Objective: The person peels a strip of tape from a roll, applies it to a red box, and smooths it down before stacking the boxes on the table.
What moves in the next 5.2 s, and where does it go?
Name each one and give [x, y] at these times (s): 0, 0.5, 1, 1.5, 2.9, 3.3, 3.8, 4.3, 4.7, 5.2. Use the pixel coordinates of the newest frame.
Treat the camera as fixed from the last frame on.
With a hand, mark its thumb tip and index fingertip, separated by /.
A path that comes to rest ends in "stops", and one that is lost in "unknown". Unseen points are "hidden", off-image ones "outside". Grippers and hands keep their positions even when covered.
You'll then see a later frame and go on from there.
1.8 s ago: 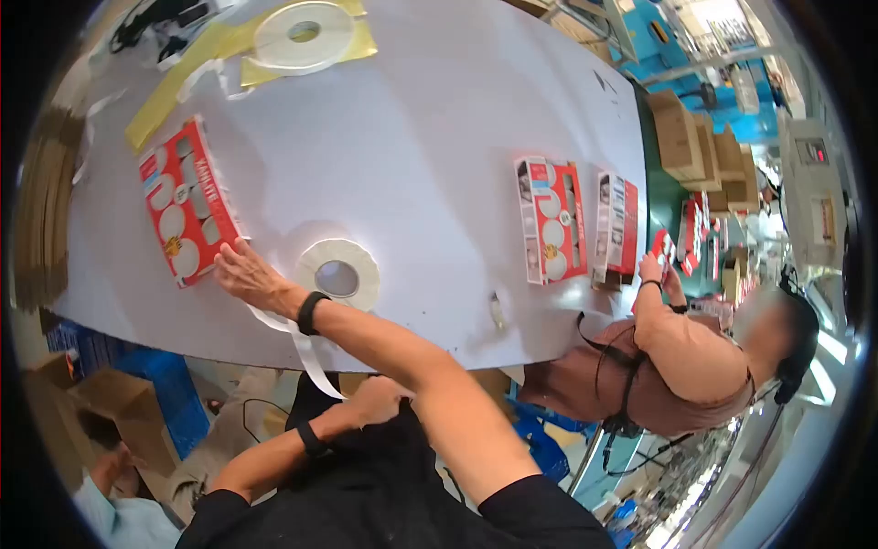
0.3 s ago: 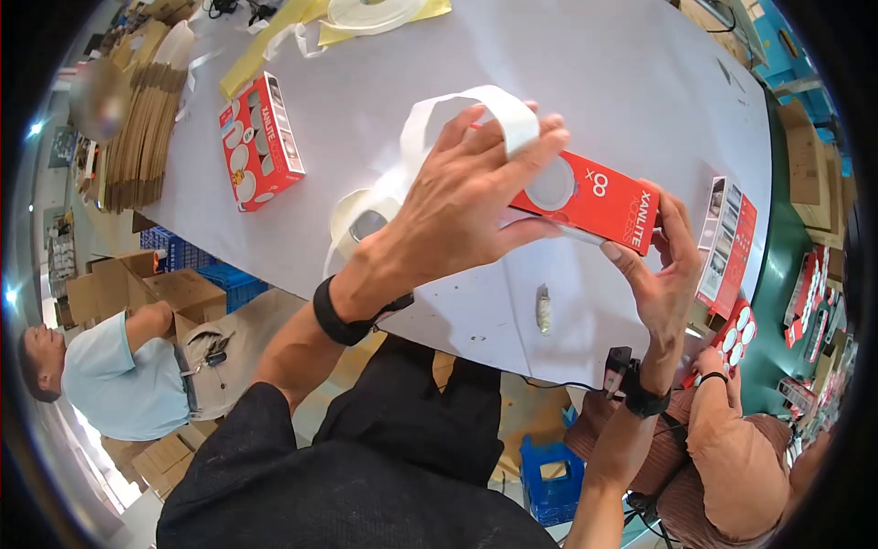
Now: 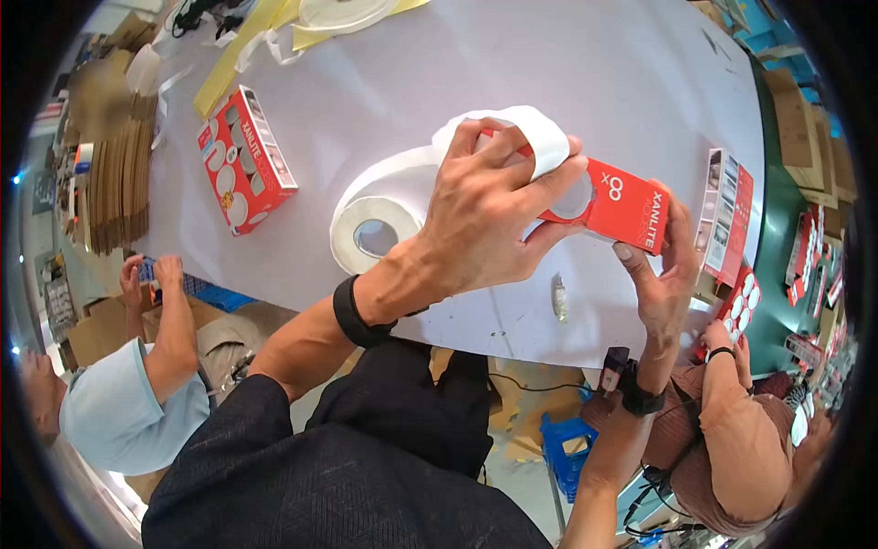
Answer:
white tape strip: [528, 124] [481, 194] [528, 497] outside [609, 519] [606, 498] [607, 511] [610, 515] [617, 543] outside
red Xanlite box: [590, 196] [585, 192] [557, 194] stops
left hand: [559, 225]/[583, 163] [503, 283]/[562, 259] [492, 509]/[548, 540] outside outside/[599, 533] [583, 542]/[603, 522] [578, 544]/[592, 524] [573, 546]/[592, 528] outside outside
right hand: [607, 243]/[654, 181] [656, 218]/[658, 173] [592, 505]/[514, 469] outside [674, 471]/[645, 500] [645, 445]/[631, 468] [653, 468]/[641, 485] [651, 488]/[637, 493] [670, 506]/[651, 515] [597, 541]/outside

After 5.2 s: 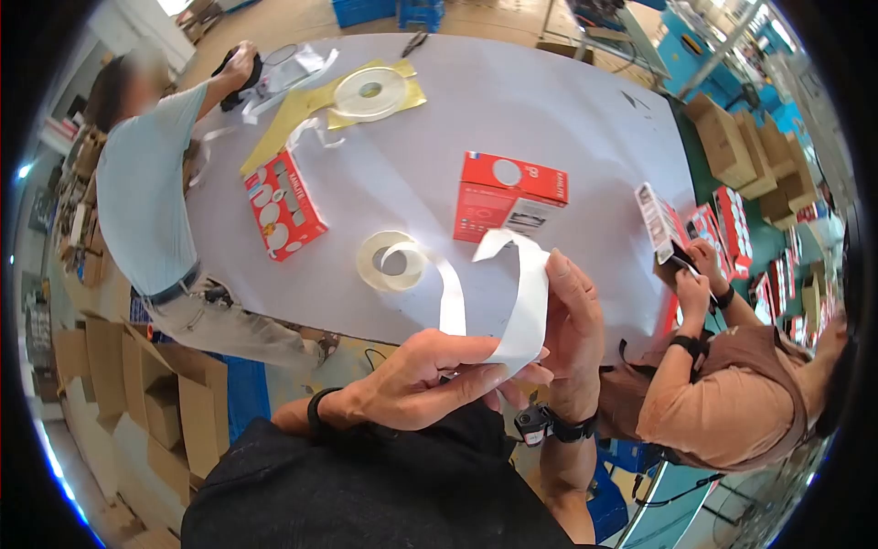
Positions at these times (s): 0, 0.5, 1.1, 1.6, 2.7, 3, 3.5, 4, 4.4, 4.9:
white tape strip: [528, 309] [487, 282] [476, 265] [463, 279] [432, 159] [490, 158] [490, 158] [487, 155] [485, 157] [444, 179]
red Xanlite box: [509, 196] [509, 196] [509, 196] [509, 196] [509, 196] [524, 184] [525, 176] [522, 174] [521, 179] [503, 193]
left hand: [501, 372]/[539, 352] [462, 347]/[498, 322] [450, 326]/[480, 307] [454, 330]/[466, 327] [460, 190]/[468, 166] [509, 197]/[507, 170] [504, 196]/[504, 170] [502, 192]/[500, 168] [503, 194]/[498, 167] [471, 216]/[471, 182]
right hand: [561, 249]/[532, 270] [517, 243]/[493, 262] [478, 320]/[486, 298] [480, 319]/[472, 293] [530, 173]/[530, 171] [533, 180]/[535, 174] [523, 186]/[524, 178] [516, 197]/[515, 187] [520, 199]/[522, 169] [523, 208]/[528, 172]

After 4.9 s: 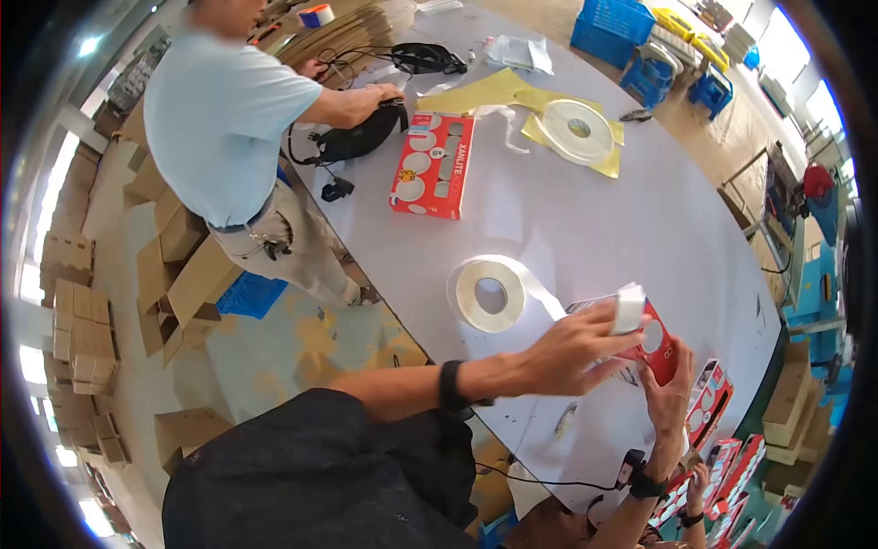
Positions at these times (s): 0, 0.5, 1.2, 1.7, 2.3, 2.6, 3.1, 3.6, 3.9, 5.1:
white tape strip: [628, 307] [343, 323] [398, 301] [446, 281] [639, 503] [650, 513] [634, 492] [597, 480] [592, 510] [588, 473]
red Xanlite box: [642, 340] [529, 194] [438, 150] stops
left hand: [619, 356]/[648, 334] [357, 327]/[369, 315] [392, 188]/[395, 181] [457, 330]/[476, 335] [590, 522]/[616, 532] [613, 525]/[654, 488] [604, 503]/[650, 472] [566, 481]/[600, 464] [570, 505]/[584, 500] [548, 471]/[545, 472]
right hand: [644, 364]/[671, 337] [551, 243]/[570, 196] [449, 187]/[461, 191] [571, 355]/[570, 351] [660, 507]/[646, 499] [683, 507]/[672, 504] [658, 494]/[663, 479] [600, 488]/[591, 474] [596, 521]/[587, 511] [621, 484]/[614, 475]

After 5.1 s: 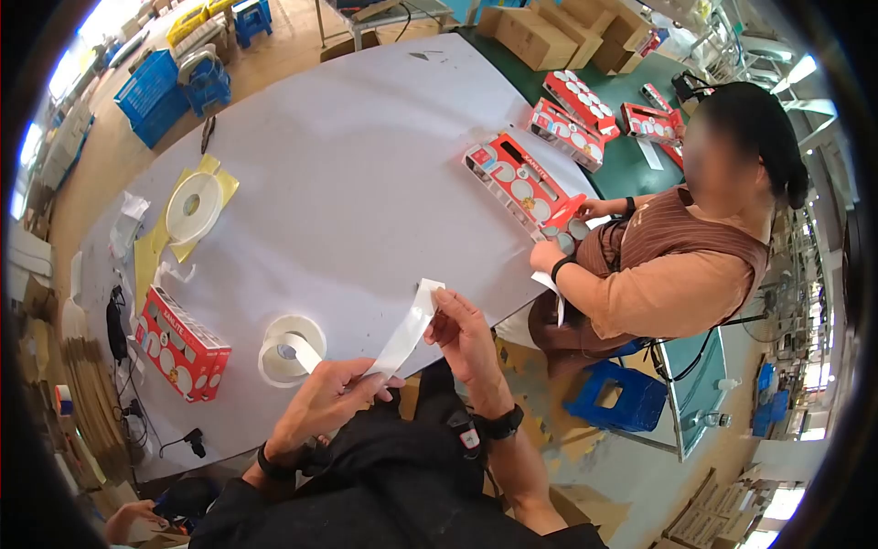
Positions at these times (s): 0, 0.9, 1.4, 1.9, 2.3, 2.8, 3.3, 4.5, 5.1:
white tape strip: [407, 332] [397, 312] [415, 325] [418, 335] [421, 346] [413, 344] [414, 334] [394, 346] [377, 345]
left hand: [379, 378]/[392, 374] [377, 368]/[404, 352] [394, 363]/[419, 352] [412, 371]/[425, 364] [412, 381]/[412, 386] [404, 382]/[408, 383] [407, 377]/[410, 379] [396, 379]/[406, 377] [383, 374]/[391, 377]
right hand: [443, 292]/[430, 298] [428, 242]/[403, 240] [456, 277]/[430, 290] [425, 365]/[435, 342] [429, 373]/[436, 353] [425, 376]/[429, 358] [422, 367]/[428, 347] [408, 378]/[409, 353] [397, 368]/[395, 348]

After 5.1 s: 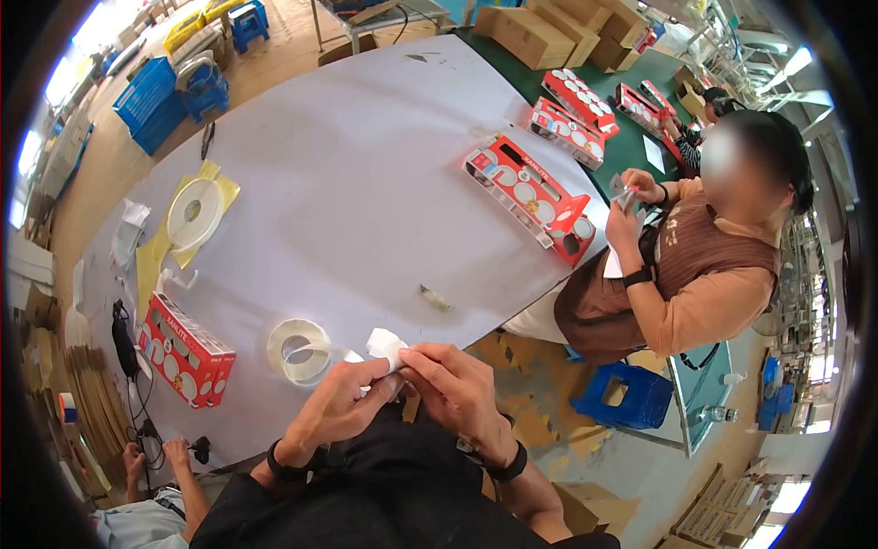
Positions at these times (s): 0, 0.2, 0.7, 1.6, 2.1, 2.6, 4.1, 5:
white tape strip: [387, 349] [376, 346] [346, 320] [420, 205] [395, 212] [398, 211] [263, 225] [292, 265]
red Xanlite box: [567, 133] [567, 133] [567, 133] [564, 133] [543, 124] [520, 118] [343, 239] [350, 219]
left hand: [393, 378]/[401, 380] [388, 374]/[396, 376] [347, 334]/[365, 319] [448, 231]/[442, 233] [426, 230]/[391, 228] [417, 222]/[405, 213] [298, 256]/[285, 220] [311, 285]/[322, 271]
right hand: [407, 371]/[405, 351] [401, 368]/[398, 349] [490, 134]/[481, 149] [591, 134]/[593, 149] [570, 136]/[573, 147] [554, 122]/[554, 128] [365, 234]/[347, 194] [379, 181]/[383, 159]

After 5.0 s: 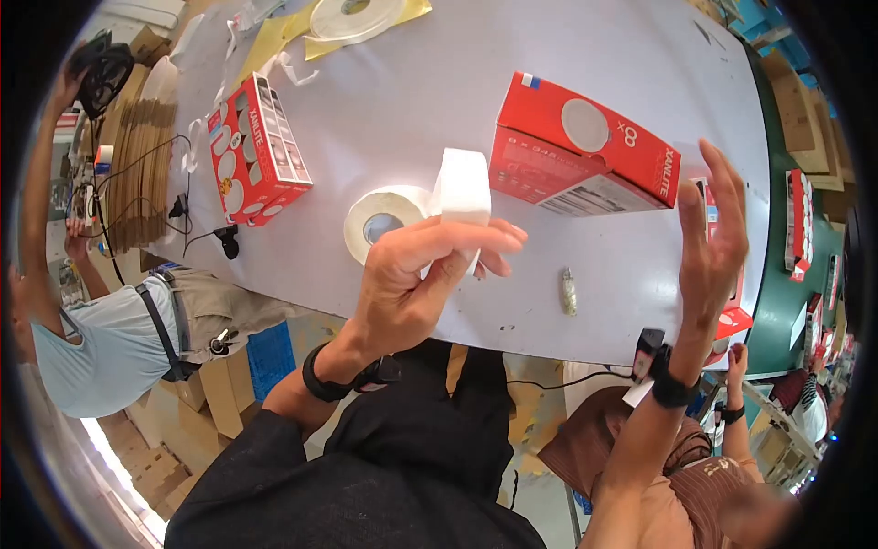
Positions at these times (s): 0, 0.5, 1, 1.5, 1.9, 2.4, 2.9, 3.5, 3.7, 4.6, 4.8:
white tape strip: [464, 189] [560, 342] [585, 398] [602, 400] [580, 427] [553, 396] [448, 279] [391, 129] [508, 75] [547, 103] [546, 102]
red Xanlite box: [583, 151] [583, 151] [583, 151] [583, 151] [583, 151] [583, 151] [583, 151] [583, 151] [599, 156] [608, 150] [612, 150]
left hand: [473, 247]/[509, 246] [504, 424]/[508, 438] [519, 466]/[565, 440] [545, 462]/[580, 441] [550, 463]/[557, 459] [507, 424]/[532, 430] [412, 347]/[461, 305] [421, 179]/[468, 154] [550, 164]/[568, 126] [570, 180]/[576, 147] [570, 178]/[574, 145]
right hand: [683, 180]/[699, 149] [599, 348]/[559, 361] [629, 401]/[588, 429] [610, 444]/[633, 433] [566, 459]/[596, 455] [571, 429]/[584, 425] [686, 291]/[675, 278] [671, 195]/[665, 185] [648, 168]/[651, 160] [610, 176]/[617, 165] [598, 182]/[605, 170]

